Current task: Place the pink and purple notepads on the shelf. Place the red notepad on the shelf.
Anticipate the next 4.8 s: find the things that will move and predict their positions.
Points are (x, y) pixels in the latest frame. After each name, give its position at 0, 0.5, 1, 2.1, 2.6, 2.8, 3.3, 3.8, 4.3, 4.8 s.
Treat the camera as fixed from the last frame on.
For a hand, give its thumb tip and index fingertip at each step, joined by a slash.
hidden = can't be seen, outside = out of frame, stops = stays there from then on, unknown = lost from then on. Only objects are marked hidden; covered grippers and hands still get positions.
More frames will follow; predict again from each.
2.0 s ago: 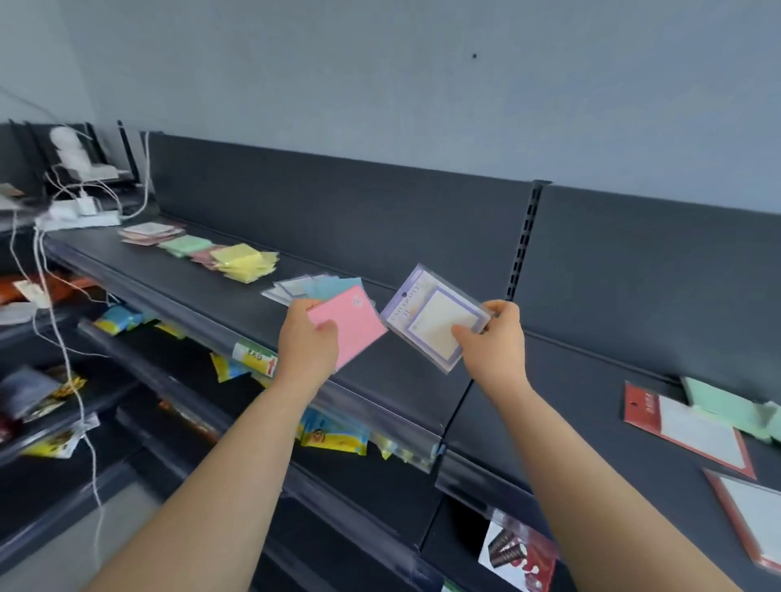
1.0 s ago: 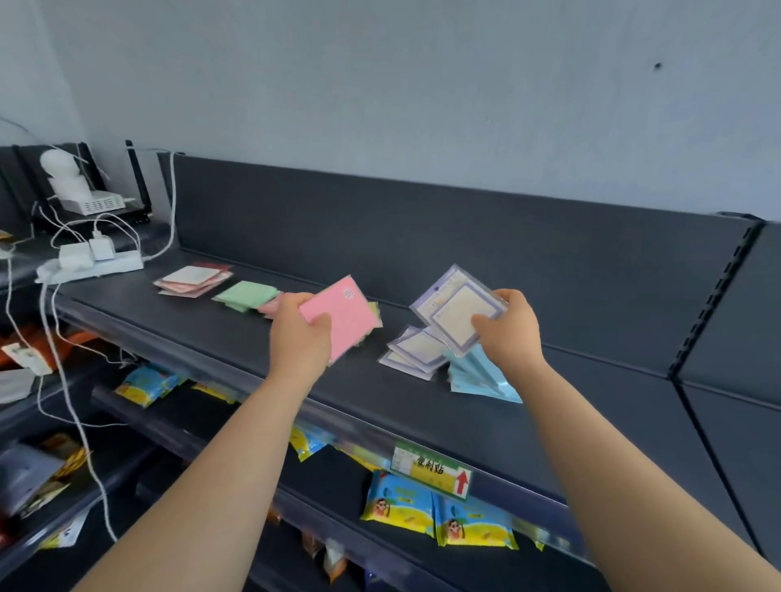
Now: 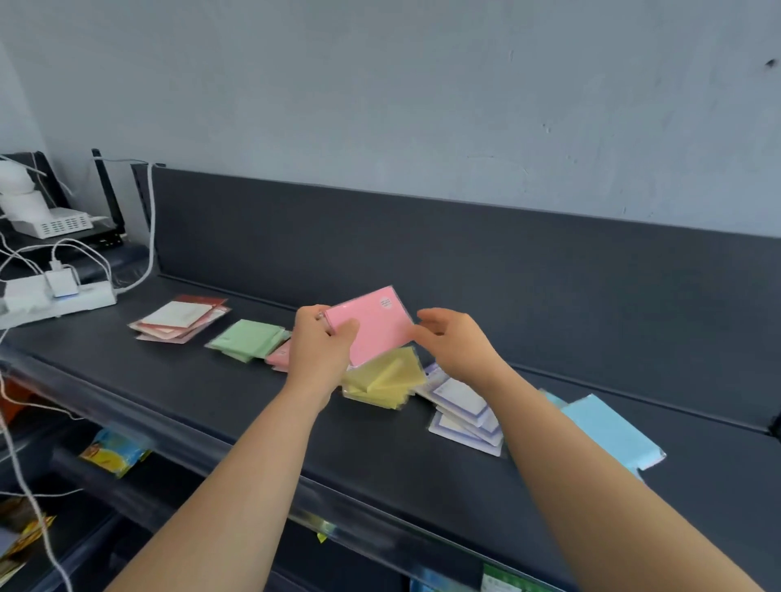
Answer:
pink notepad: (370, 325) (299, 314) (303, 344) (312, 341) stops
left hand: (351, 321)/(334, 311) (267, 322)/(274, 305) (279, 343)/(271, 335) (718, 448)/(702, 420) outside outside outside outside outside outside
right hand: (410, 327)/(418, 312) (333, 309)/(339, 300) (346, 341)/(344, 346) outside outside outside outside outside outside outside

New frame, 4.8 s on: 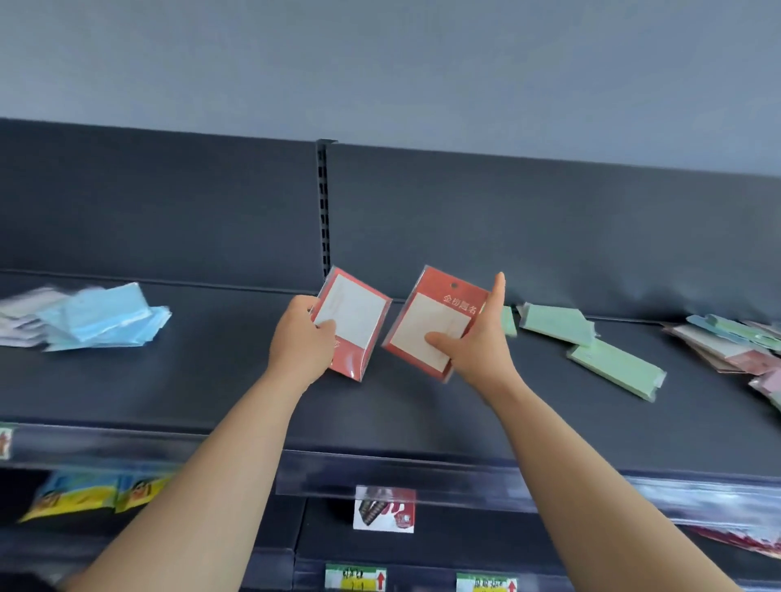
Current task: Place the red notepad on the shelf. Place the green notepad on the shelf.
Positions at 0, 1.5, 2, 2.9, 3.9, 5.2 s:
red notepad with white center: (349, 321) outside outside outside hidden hidden
red notepad with white center: (436, 321) outside outside outside outside hidden
left hand: (320, 322)/(325, 309) outside outside outside outside (138, 316)/(164, 302)
right hand: (431, 339)/(501, 277) outside outside outside outside (195, 335)/(226, 310)

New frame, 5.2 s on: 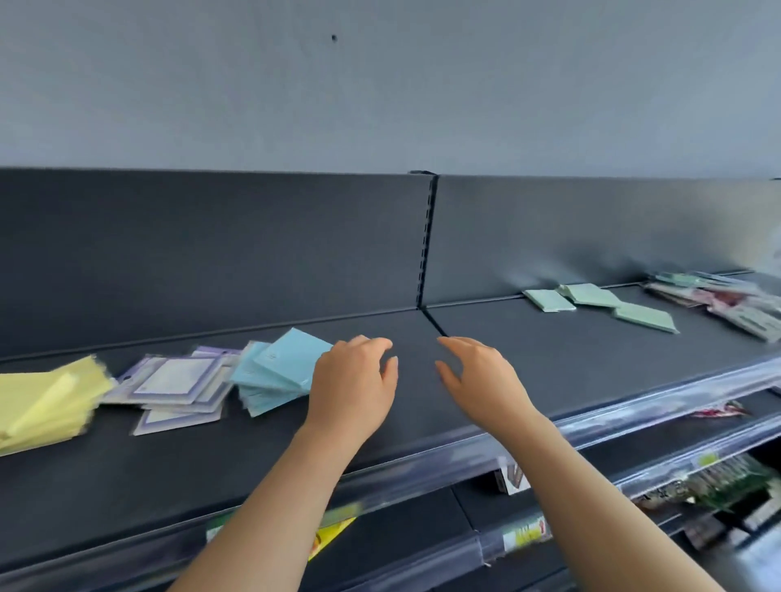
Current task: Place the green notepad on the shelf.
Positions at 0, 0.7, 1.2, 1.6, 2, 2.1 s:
green notepad: (549, 300) (549, 300) (549, 300) (531, 304) (526, 314) (525, 318)
green notepad: (592, 294) (592, 294) (592, 294) (568, 307) (559, 319) (557, 322)
left hand: (392, 350)/(390, 335) (508, 318)/(502, 310) (541, 316)/(523, 304) (547, 303)/(518, 291) (548, 318)/(514, 292) (547, 322)/(505, 296)
right hand: (439, 355)/(438, 331) (556, 328)/(553, 315) (590, 311)/(592, 297) (589, 311)/(573, 306) (578, 319)/(570, 296) (575, 321)/(561, 295)

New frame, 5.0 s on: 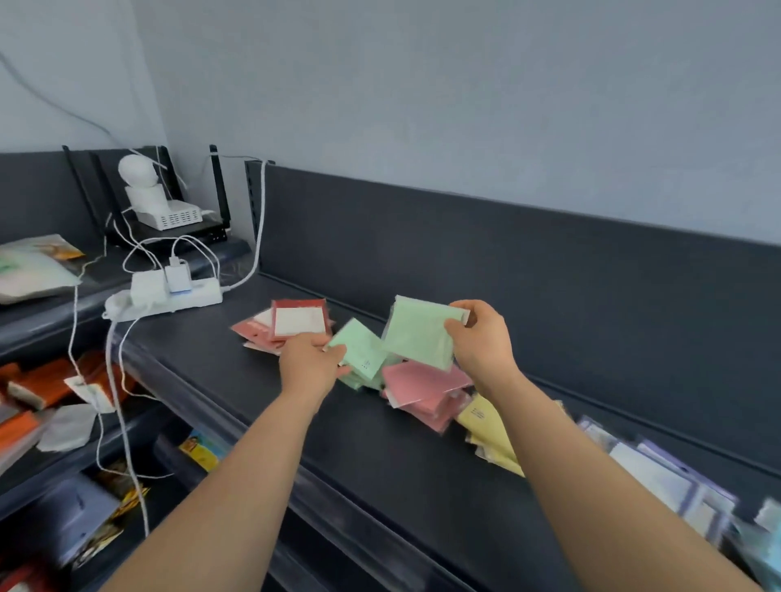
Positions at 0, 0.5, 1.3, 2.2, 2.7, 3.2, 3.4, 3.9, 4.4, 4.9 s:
green notepad: (359, 348) (345, 359) hidden hidden hidden hidden hidden hidden hidden hidden
green notepad: (423, 331) (371, 347) (359, 348) stops
left hand: (340, 353)/(330, 346) (315, 347)/(327, 349) (512, 374)/(513, 351) unknown
right hand: (458, 321)/(452, 306) (400, 344)/(407, 344) (585, 402)/(592, 373) unknown

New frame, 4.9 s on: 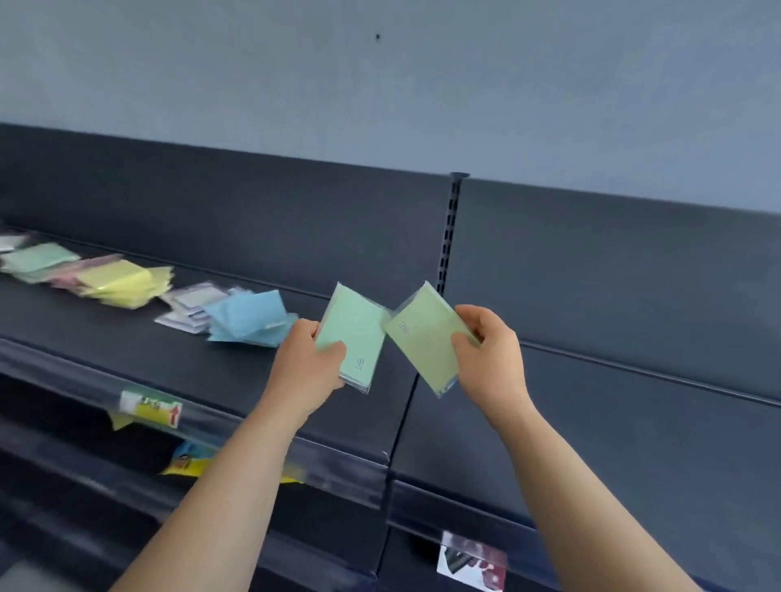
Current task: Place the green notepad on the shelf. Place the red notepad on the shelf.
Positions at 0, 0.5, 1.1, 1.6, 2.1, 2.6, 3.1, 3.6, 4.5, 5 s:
green notepad: (353, 336) (124, 321) (6, 280) (10, 247) (33, 259) hidden hidden hidden hidden hidden
green notepad: (431, 337) (193, 310) (91, 255) (54, 228) (43, 240) (23, 244) (23, 244) hidden hidden hidden
left hand: (334, 344)/(333, 334) (81, 329)/(87, 318) outside outside (2, 253)/(7, 259) outside/(4, 230) (74, 244)/(91, 235) (211, 293)/(228, 282) (514, 365)/(525, 352) (692, 409)/(691, 393)
right hand: (465, 336)/(455, 310) (235, 309)/(226, 283) (128, 252)/(121, 232) (89, 227)/(84, 214) (69, 236)/(79, 229) (47, 237)/(64, 242) (109, 249)/(132, 237) (248, 311)/(271, 308) (562, 403)/(591, 388) outside

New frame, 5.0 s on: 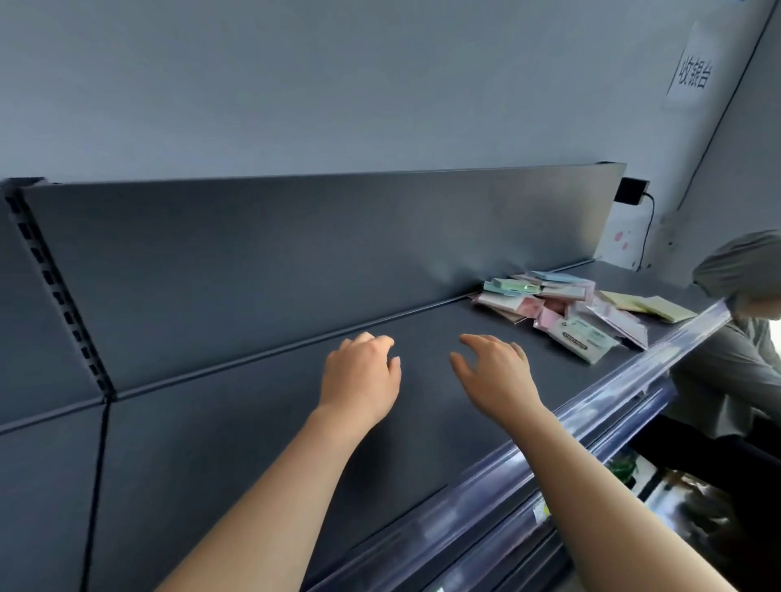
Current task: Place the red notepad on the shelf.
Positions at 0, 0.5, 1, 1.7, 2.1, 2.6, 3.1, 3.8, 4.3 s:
green and white labeled sticky note pack: (581, 338) (581, 338) (534, 342) (525, 356) (487, 385) (419, 427) (375, 446) stops
orange-bordered notepad: hidden hidden (577, 300) (562, 305) (538, 327) (480, 362) (491, 357) (491, 357) (493, 376)
small green notepad: (517, 286) (517, 286) (517, 286) (489, 286) (451, 302) (378, 328) (333, 337) stops
blue notepad: (555, 277) (555, 277) (555, 277) (554, 275) (531, 286) (483, 307) (483, 307) (461, 312) (427, 317)
blue notepad: hidden (526, 277) (526, 277) (474, 289) (424, 312) (331, 334) (275, 360) stops
red notepad with white center: (508, 304) (508, 304) (508, 304) (457, 303) (409, 326) (316, 364) (270, 381) stops
red notepad with white center: hidden (574, 290) (574, 290) (553, 291) (541, 306) (514, 338) (532, 327) (532, 327) (508, 332)
pink notepad: hidden (588, 281) (588, 281) (588, 281) (570, 287) (535, 303) (535, 303) (502, 305) (446, 308)
pink notepad: hidden hidden (606, 309) (606, 309) (606, 309) (606, 309) (597, 304) (534, 311) (482, 302)
yellow notepad: (625, 302) (625, 302) (625, 302) (625, 302) (625, 302) (625, 302) (625, 302) (552, 299) (481, 311)
yellow notepad: (668, 309) (668, 309) (668, 309) (668, 309) (668, 309) (668, 309) (668, 309) (611, 301) (545, 306)
left hand: (395, 352)/(390, 336) (507, 324)/(492, 317) (495, 307)/(483, 309) (535, 303)/(494, 283) (506, 320)/(465, 300) (425, 332)/(406, 317) (538, 313)/(520, 309) (510, 317)/(497, 312) (458, 321)/(440, 309)
right hand: (454, 352)/(461, 333) (562, 325)/(577, 306) (521, 315)/(519, 294) (535, 288)/(537, 277) (514, 305)/(513, 288) (489, 317)/(476, 303) (578, 313)/(571, 307) (555, 309)/(546, 298) (485, 324)/(475, 313)

